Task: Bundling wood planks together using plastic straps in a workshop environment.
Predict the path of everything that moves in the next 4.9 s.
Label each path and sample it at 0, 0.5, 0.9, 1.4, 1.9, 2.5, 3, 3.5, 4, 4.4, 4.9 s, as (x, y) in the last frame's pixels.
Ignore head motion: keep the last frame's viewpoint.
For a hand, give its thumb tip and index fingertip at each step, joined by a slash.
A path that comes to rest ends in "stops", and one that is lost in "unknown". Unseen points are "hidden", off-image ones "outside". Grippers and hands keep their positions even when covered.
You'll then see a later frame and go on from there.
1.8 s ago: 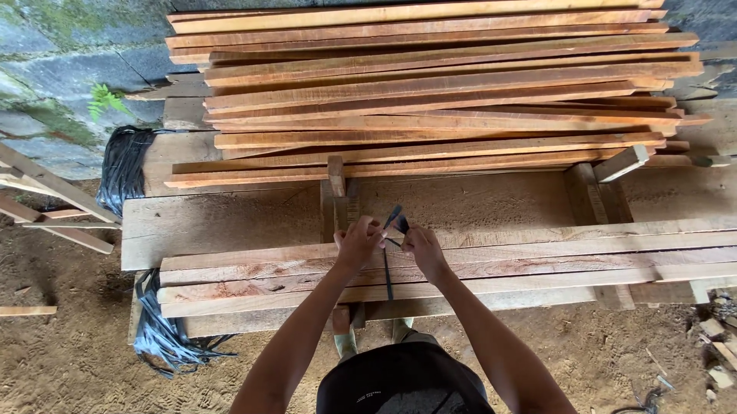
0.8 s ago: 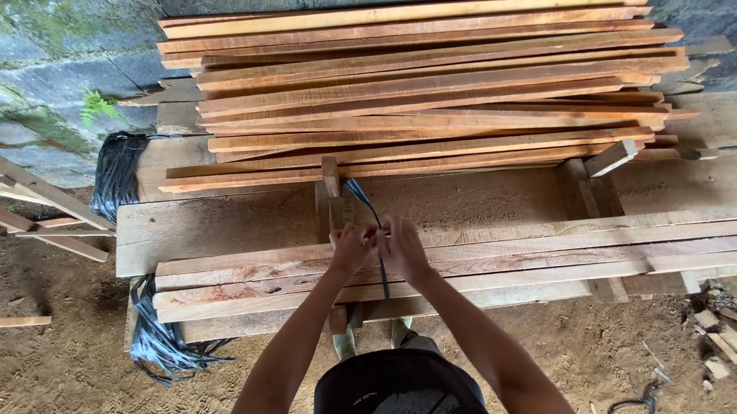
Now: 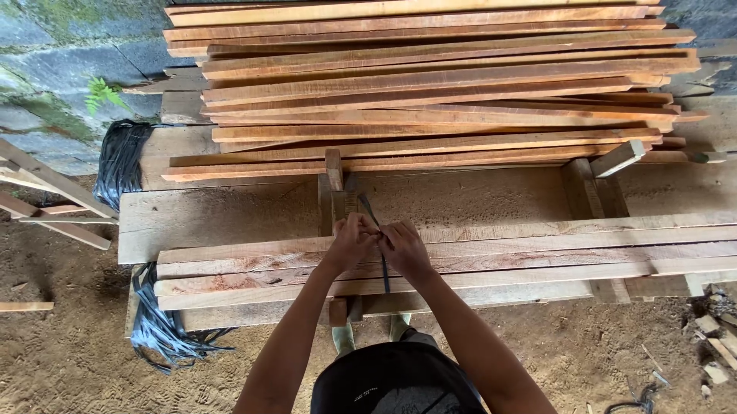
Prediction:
black plastic strap: (381, 244) (380, 245) (382, 245) (379, 247) (379, 245) (377, 250) (379, 247) (377, 248) (377, 242) (377, 240) (369, 229)
left hand: (373, 237)/(365, 229) (373, 235)/(360, 230) (371, 235)/(359, 232) (371, 232)/(359, 231) (371, 237)/(373, 233) (371, 237)/(369, 237) (374, 242)/(367, 246) (379, 241)/(371, 238) (374, 232)/(372, 238) (373, 231)/(368, 243) (371, 235)/(365, 245)
right hand: (380, 233)/(378, 231) (379, 233)/(378, 231) (382, 237)/(381, 232) (380, 233)/(381, 236) (382, 233)/(384, 238) (379, 236)/(384, 239) (389, 225)/(390, 226) (384, 218)/(385, 213) (383, 189)/(377, 202) (374, 194)/(377, 201) (406, 175)/(406, 181)

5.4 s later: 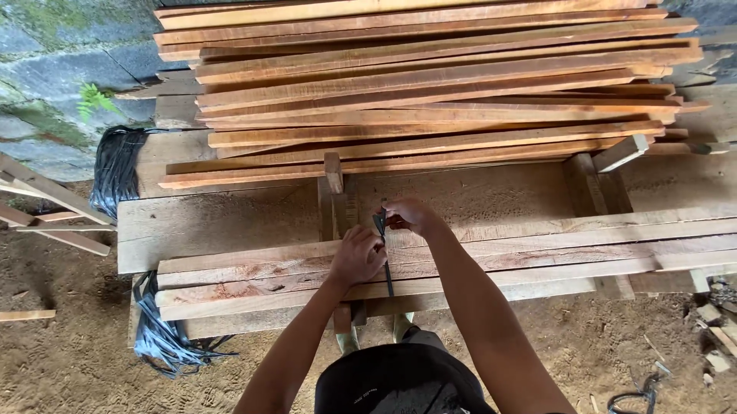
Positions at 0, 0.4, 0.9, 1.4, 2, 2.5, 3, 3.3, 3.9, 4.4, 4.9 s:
left hand: (385, 248)/(378, 250) (385, 246)/(380, 248) (383, 244)/(378, 251) (376, 245)/(383, 238) (308, 255)/(292, 248) (306, 259)/(293, 236) (309, 264)/(293, 239) (312, 285)/(291, 255) (312, 290)/(296, 250) (297, 291)/(298, 252) (159, 263)/(161, 259)
right hand: (382, 203)/(383, 209) (374, 192)/(380, 205) (368, 200)/(379, 207) (373, 203)/(380, 210) (401, 233)/(405, 230) (399, 243)/(409, 219) (402, 265)/(412, 238) (401, 267)/(414, 240) (353, 232)/(365, 231) (331, 258)/(344, 246) (337, 251)/(348, 246)

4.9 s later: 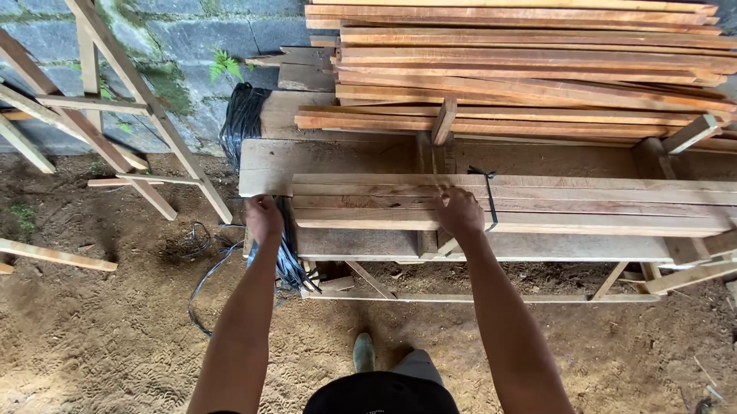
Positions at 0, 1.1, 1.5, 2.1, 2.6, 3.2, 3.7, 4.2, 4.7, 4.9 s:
black plastic strap: (265, 207) (288, 195) (357, 190) (470, 216) (515, 224) (543, 201) (541, 188) (528, 168) (567, 124) (579, 133)
left hand: (265, 201)/(266, 200) (284, 172)/(286, 178) (362, 199)/(359, 192) (455, 232)/(452, 231) (493, 212)/(498, 213) (425, 166)/(431, 165) (403, 153)/(410, 156) (449, 116)/(453, 116) (552, 123)/(548, 122) (549, 125)/(546, 122)
right hand: (437, 199)/(442, 201) (428, 194)/(433, 201) (431, 202)/(435, 205) (471, 217)/(461, 220) (537, 234)/(526, 238) (616, 222)/(607, 231) (623, 214)/(615, 214) (636, 173)/(631, 167) (561, 129)/(557, 133) (580, 146)/(577, 138)

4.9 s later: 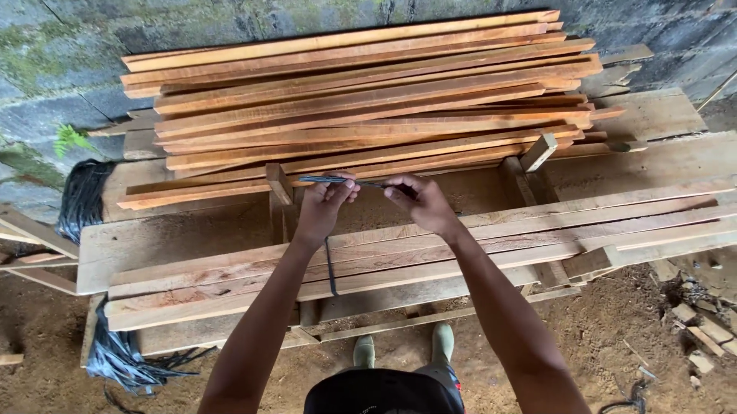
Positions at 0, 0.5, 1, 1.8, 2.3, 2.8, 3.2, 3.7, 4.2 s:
black plastic strap: (386, 186) (460, 164) (515, 166) (511, 175) (505, 184) (495, 200) (519, 180) (489, 206) (496, 280)
left hand: (353, 184)/(355, 179) (395, 166)/(398, 164) (431, 173)/(432, 173) (457, 246)/(450, 224) (463, 315)/(469, 309) (448, 285)/(440, 283) (472, 277)/(463, 280) (483, 283)/(479, 276) (503, 308)/(503, 303)
right hand: (388, 199)/(385, 192) (475, 169)/(472, 164) (524, 168)/(522, 163) (514, 171)/(509, 170) (502, 180)/(497, 183) (494, 197)/(484, 199) (490, 206)/(479, 206) (492, 206)/(484, 204) (508, 213)/(512, 213)

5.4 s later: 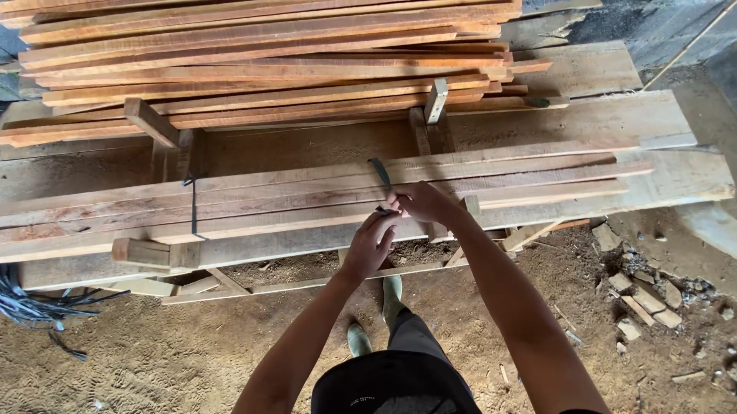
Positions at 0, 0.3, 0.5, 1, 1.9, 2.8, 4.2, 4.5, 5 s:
black plastic strap: (386, 190) (398, 197) (390, 189) (392, 181) (393, 182) (392, 179) (394, 186) (394, 178) (396, 174)
left hand: (394, 228)/(401, 215) (391, 185)/(396, 179) (385, 159)/(391, 155) (392, 155)/(383, 152) (395, 159)/(392, 155) (396, 162)/(390, 159) (394, 166)/(391, 174) (393, 156)/(393, 157) (390, 147)/(389, 158)
right hand: (398, 199)/(393, 203) (403, 169)/(394, 165) (402, 148)/(396, 151) (402, 152)/(406, 164) (404, 164)/(402, 160) (406, 163)/(404, 153) (404, 158)/(403, 153) (407, 157)/(404, 151) (408, 145)/(406, 140)

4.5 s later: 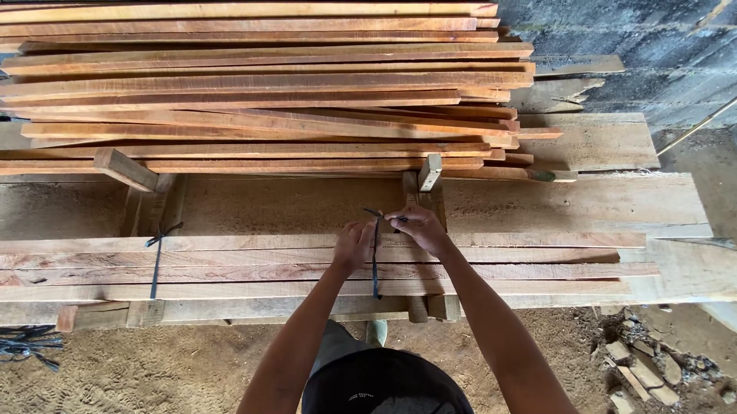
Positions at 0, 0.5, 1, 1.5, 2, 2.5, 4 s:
black plastic strap: (375, 247) (377, 245) (381, 244) (390, 241) (392, 245) (389, 243) (390, 238)
left hand: (375, 227)/(375, 229) (374, 216)/(372, 226) (371, 216)/(371, 213) (378, 225)/(380, 223) (376, 226)/(380, 218) (375, 225)/(380, 221) (381, 229)/(384, 228)
right hand: (391, 225)/(389, 218) (392, 215)/(391, 209) (400, 203)/(397, 208) (405, 196)/(405, 204) (393, 223)/(392, 216) (404, 196)/(407, 198) (394, 206)/(398, 210)

